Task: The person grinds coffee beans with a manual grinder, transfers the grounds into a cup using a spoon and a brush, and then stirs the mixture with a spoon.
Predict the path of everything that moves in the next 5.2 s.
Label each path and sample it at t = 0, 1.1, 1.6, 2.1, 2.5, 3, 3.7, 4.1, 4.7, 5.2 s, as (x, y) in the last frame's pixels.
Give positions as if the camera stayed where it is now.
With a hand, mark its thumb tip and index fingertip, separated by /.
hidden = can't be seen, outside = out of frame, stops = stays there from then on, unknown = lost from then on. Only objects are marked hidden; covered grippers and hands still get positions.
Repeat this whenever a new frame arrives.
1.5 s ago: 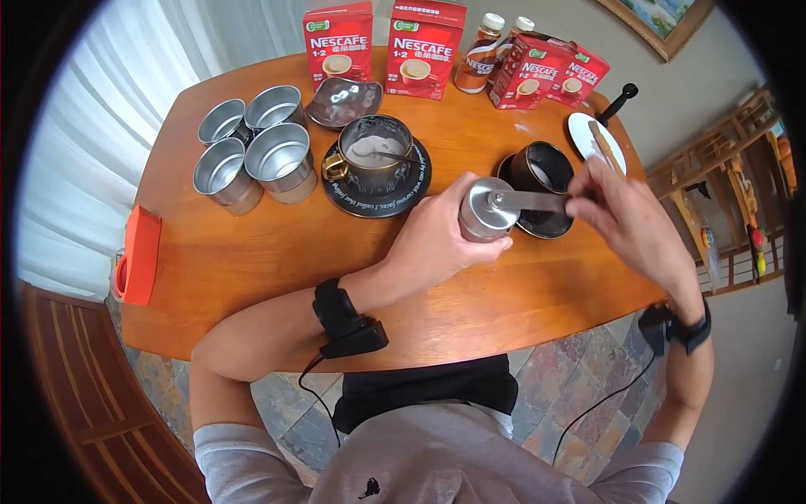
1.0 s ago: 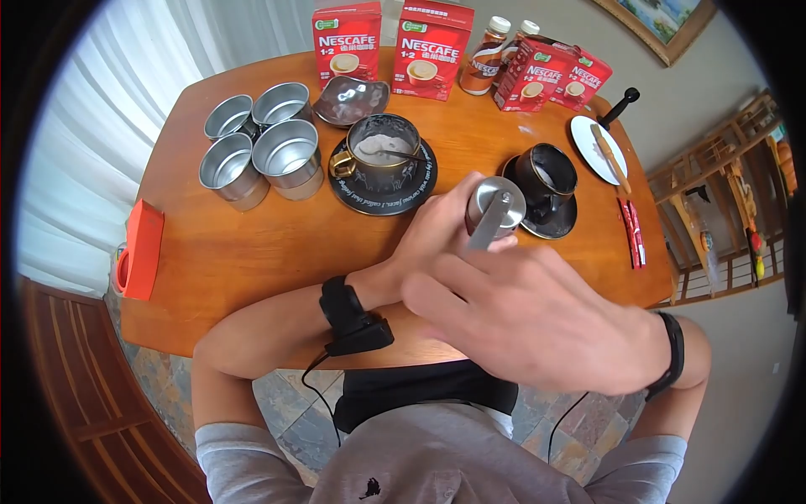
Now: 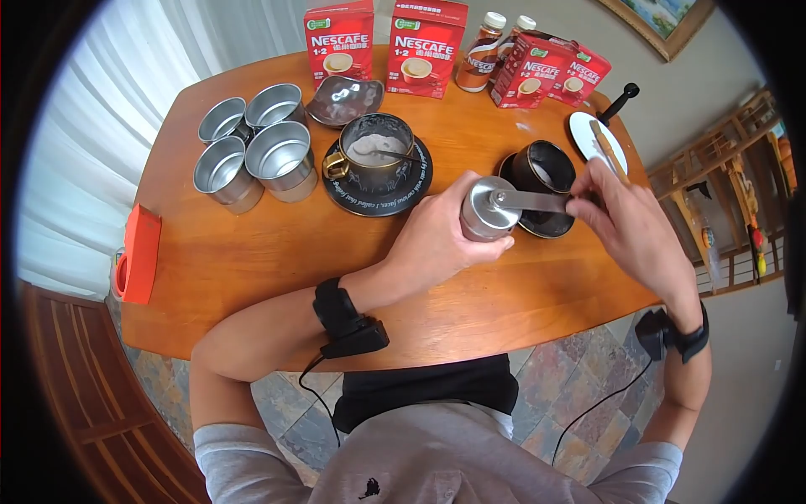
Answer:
metal crank handle with dark knob: (536, 202) hidden hidden (520, 175) (528, 183) (531, 194) (481, 224) (473, 155) (512, 249) (476, 175)
left hand: (508, 244)/(492, 201) (495, 261)/(484, 217) (508, 245)/(492, 194) (508, 245)/(492, 201) (507, 245)/(492, 203) (508, 245)/(493, 205) (511, 251)/(496, 205) (506, 245)/(493, 199) (507, 245)/(493, 203) (507, 245)/(493, 193)
right hand: (576, 206)/(585, 193) (367, 268)/(386, 229) (390, 132)/(405, 110) (539, 141)/(551, 133) (554, 160)/(568, 153) (567, 184)/(579, 177) (426, 310)/(434, 288) (435, 114)/(451, 95) (513, 342)/(531, 317) (416, 113)/(431, 97)

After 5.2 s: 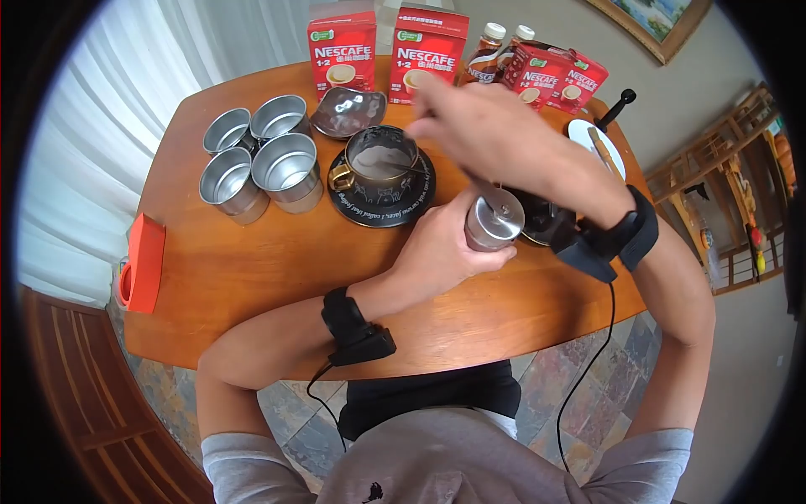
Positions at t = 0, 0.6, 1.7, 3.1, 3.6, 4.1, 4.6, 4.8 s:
steel manual coffee grinder body: (490, 231) (487, 230) (474, 228) (495, 233) (491, 232) (477, 238) stops
metal crank handle with dark knob: (480, 186) (517, 261) (548, 238) (620, 255) (619, 247) (608, 238) stops
round steel grinder lid: (500, 213) (498, 210) (471, 210) (487, 210) (475, 214) (470, 228) (464, 240) (467, 241)
left hand: (510, 254)/(495, 203) (512, 254)/(495, 213) (499, 248)/(489, 214) (519, 251)/(499, 214) (513, 266)/(487, 211) (498, 291)/(480, 219) (489, 300)/(484, 221) (505, 291)/(484, 226)
right hand: (421, 126)/(435, 110) (527, 345)/(537, 321) (544, 263)/(574, 242) (609, 265)/(620, 270) (604, 265)/(619, 263) (596, 269)/(609, 258) (596, 273)/(615, 264) (596, 274)/(615, 262)

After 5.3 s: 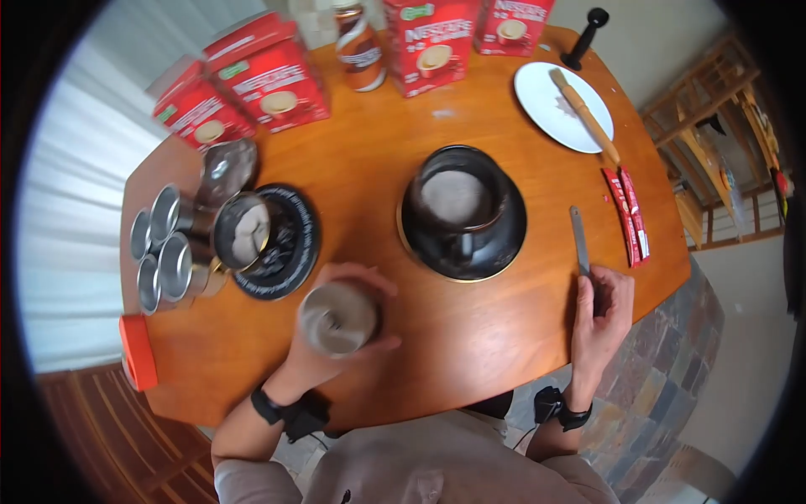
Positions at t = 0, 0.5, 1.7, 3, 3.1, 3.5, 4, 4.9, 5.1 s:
steel manual coffee grinder body: (345, 315) (360, 307) (360, 298) (354, 303) (354, 303) (352, 303) (358, 300) (380, 342) (379, 332)
round steel grinder lid: (335, 319) (364, 282) (339, 318) (556, 319) (553, 317) (539, 282) stops
left hand: (401, 343)/(374, 280) (401, 340)/(380, 283) (394, 334)/(382, 272) (395, 332)/(377, 291) (395, 332)/(377, 291) (396, 333)/(377, 293) (397, 334)/(379, 287) (407, 359)/(397, 316) (406, 353)/(397, 307)
right hand: (584, 280)/(595, 273) (600, 278)/(607, 275) (308, 337)/(315, 304) (519, 320)/(571, 300) (520, 318)/(564, 298) (517, 298)/(551, 270) (511, 321)/(515, 323) (466, 328)/(475, 331) (465, 328)/(475, 332)

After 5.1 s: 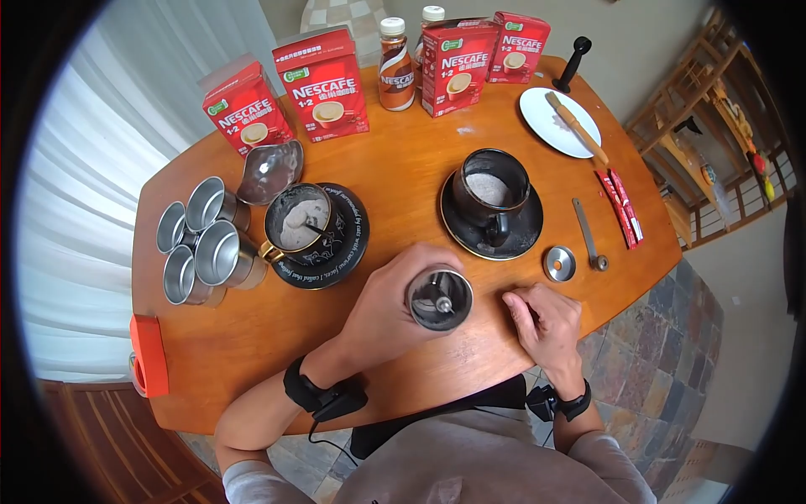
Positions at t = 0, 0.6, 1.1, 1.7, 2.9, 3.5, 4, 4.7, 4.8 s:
steel manual coffee grinder body: (438, 297) (423, 246) (464, 153) (504, 180) (493, 152) (486, 151) (499, 142) (506, 140) (506, 137)
left hand: (461, 318)/(456, 270) (460, 273)/(441, 235) (473, 190)/(451, 132) (473, 167)/(502, 153) (499, 158)/(501, 144) (497, 159)/(514, 145) (526, 168)/(497, 119) (534, 145)/(511, 116) (539, 145)/(515, 116)
right hand: (505, 298)/(513, 300) (504, 299)/(519, 306) (510, 302)/(521, 306) (509, 304)/(523, 308) (517, 199)/(532, 164) (491, 204)/(502, 172) (495, 199)/(498, 152) (549, 176)/(561, 186) (543, 181)/(557, 190)

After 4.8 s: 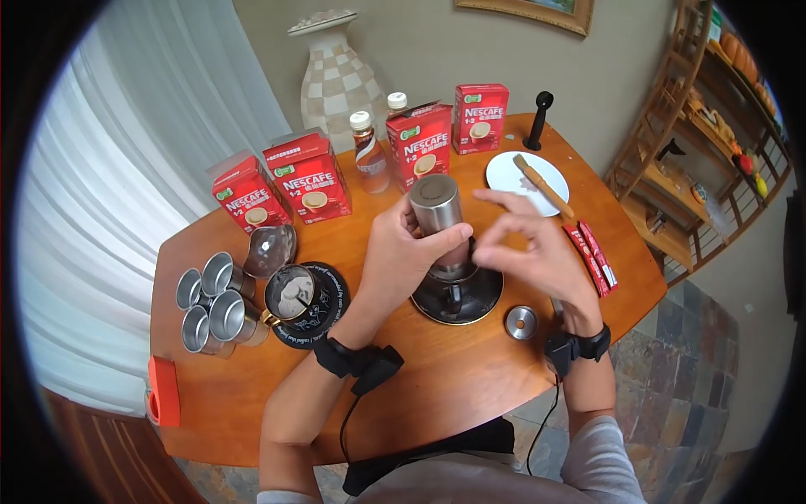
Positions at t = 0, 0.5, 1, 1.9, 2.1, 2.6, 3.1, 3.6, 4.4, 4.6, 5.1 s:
left hand: (468, 227)/(453, 200) (471, 234)/(456, 207) (480, 243)/(461, 210) (481, 250)/(461, 212) (481, 248)/(463, 213) (472, 233)/(455, 200) (471, 235)/(454, 200) (470, 235)/(453, 202) (466, 233)/(450, 202) stops
right hand: (476, 257)/(493, 261) (495, 236)/(499, 219) (436, 286)/(446, 185) (440, 283)/(451, 193) (466, 256)/(477, 181) (476, 266)/(501, 272) (477, 258)/(484, 264) (480, 254)/(492, 260) (482, 250)/(488, 253) (478, 252)/(483, 254) (478, 252)/(492, 260)

